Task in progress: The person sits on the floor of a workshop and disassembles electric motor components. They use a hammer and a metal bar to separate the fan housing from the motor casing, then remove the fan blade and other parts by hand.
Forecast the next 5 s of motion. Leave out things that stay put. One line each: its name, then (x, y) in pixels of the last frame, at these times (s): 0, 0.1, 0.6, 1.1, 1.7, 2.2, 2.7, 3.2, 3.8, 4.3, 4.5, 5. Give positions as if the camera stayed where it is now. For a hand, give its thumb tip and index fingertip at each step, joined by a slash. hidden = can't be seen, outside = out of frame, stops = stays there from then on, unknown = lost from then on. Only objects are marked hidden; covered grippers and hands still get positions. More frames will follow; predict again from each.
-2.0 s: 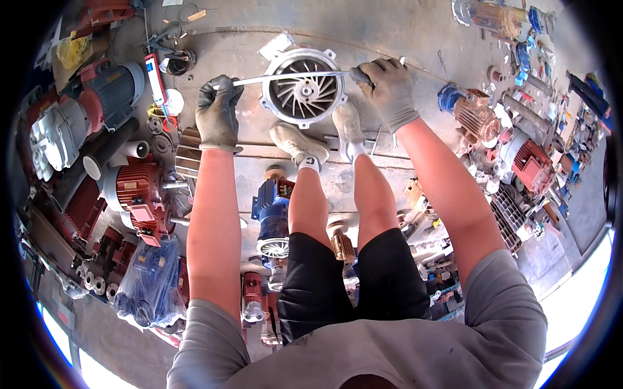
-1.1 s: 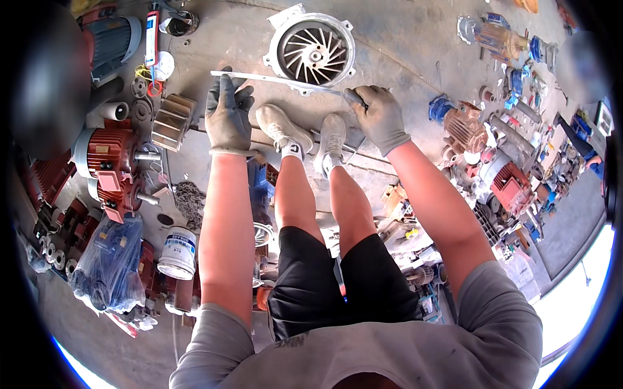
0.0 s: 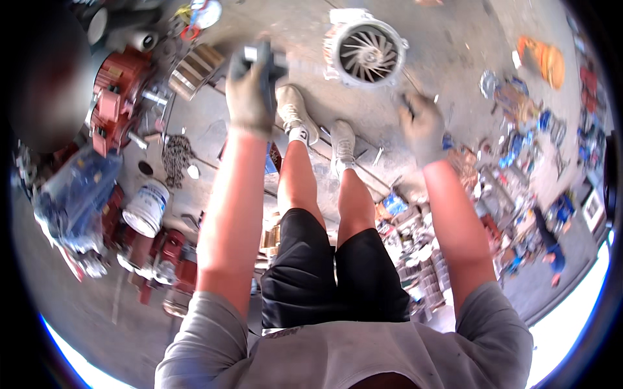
long steel vernier caliper: (336, 76) (313, 135) (274, 205) (264, 197) (254, 195) (234, 182) (249, 191) (228, 182) (239, 187) (293, 237) (276, 251) (229, 249)
left hand: (268, 57)/(267, 48) (240, 130)/(238, 122) (245, 227)/(243, 221) (243, 217)/(241, 214) (233, 215)/(232, 212) (213, 207)/(213, 204) (225, 215)/(226, 212) (201, 200)/(201, 194) (204, 198)/(205, 193) (272, 244)/(272, 242) (262, 261)/(261, 256) (218, 259)/(216, 255)
right hand: (396, 104)/(401, 100) (368, 142)/(373, 135) (298, 191)/(295, 182) (290, 179)/(285, 170) (279, 176)/(273, 168) (257, 164)/(252, 155) (274, 176)/(265, 168) (255, 170)/(254, 162) (278, 178)/(273, 172) (313, 233)/(312, 226) (291, 246)/(289, 237) (238, 245)/(235, 241)

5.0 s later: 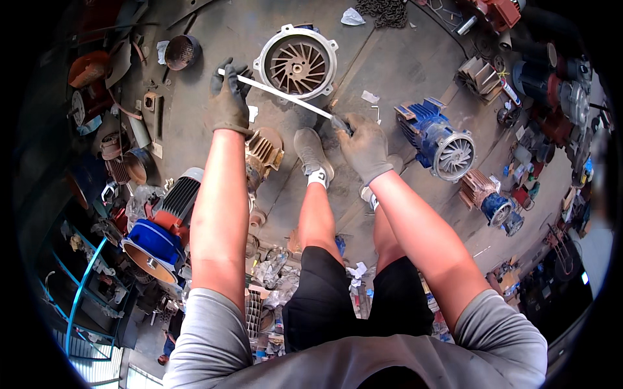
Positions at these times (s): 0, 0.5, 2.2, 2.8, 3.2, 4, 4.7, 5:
long steel vernier caliper: (297, 101) (283, 90) (254, 201) (227, 189) (222, 184) (232, 236) (156, 242) (147, 256)
left hand: (229, 65)/(230, 58) (228, 50)/(233, 44) (241, 225)/(242, 220) (216, 214)/(218, 210) (214, 212)/(214, 209) (252, 269)/(251, 263) (187, 258)/(189, 259) (170, 263)/(178, 266)
right hand: (337, 130)/(343, 122) (324, 131)/(330, 119) (280, 176)/(272, 166) (247, 159)/(239, 151) (237, 161)/(233, 153) (213, 291)/(194, 286) (372, 224)/(369, 207) (443, 237)/(449, 231)

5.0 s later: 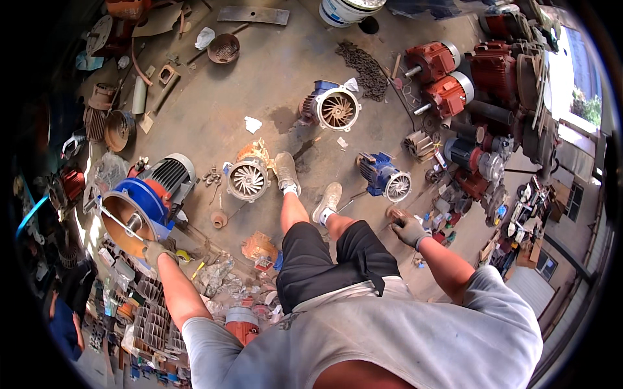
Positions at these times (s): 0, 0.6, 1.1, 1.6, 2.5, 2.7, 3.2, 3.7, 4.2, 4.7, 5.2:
long steel vernier caliper: (121, 224) (159, 257) stops
rusty orange and blue electric motor: (249, 173) (249, 173) (247, 176) (251, 169) (266, 189) (274, 190) (268, 184) (265, 204) (266, 195) (266, 186) (276, 229)
left hand: (145, 237)/(149, 245) (236, 190)/(255, 192) (232, 177)/(228, 185) (241, 189)/(242, 196) (275, 215)/(283, 203) (284, 220)/(289, 214) (315, 217)/(315, 212) (308, 217)/(304, 223) (261, 183)/(254, 199) (262, 188)/(257, 195) (284, 224)/(274, 232)
right hand: (393, 226)/(396, 225) (316, 196)/(316, 182) (236, 174)/(231, 162) (242, 163)/(230, 160) (286, 207)/(286, 205) (295, 212)/(294, 210) (284, 210)/(283, 207) (265, 155)/(261, 148) (263, 157)/(253, 159) (264, 142)/(258, 139) (281, 212)/(274, 204)

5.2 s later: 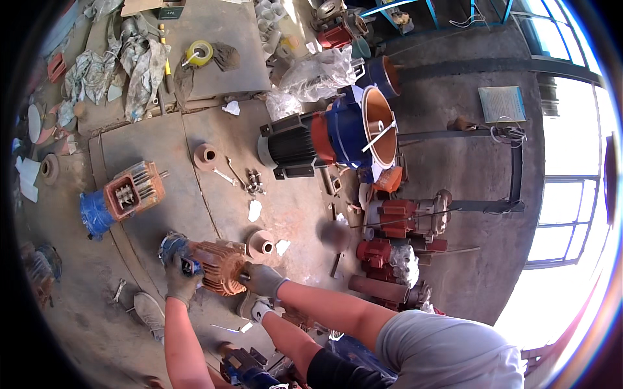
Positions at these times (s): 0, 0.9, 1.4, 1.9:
rusty orange and blue electric motor: (206, 263) (184, 263) stops
rusty round coupling hub: (260, 244) (260, 244) (263, 242) (290, 233)
left hand: (200, 272)/(184, 249) (197, 265)/(186, 254) (182, 261)/(172, 253) (179, 262)/(170, 253)
right hand: (241, 280)/(245, 271) (192, 305)/(191, 295) (249, 258)/(267, 248) (285, 240)/(291, 232)

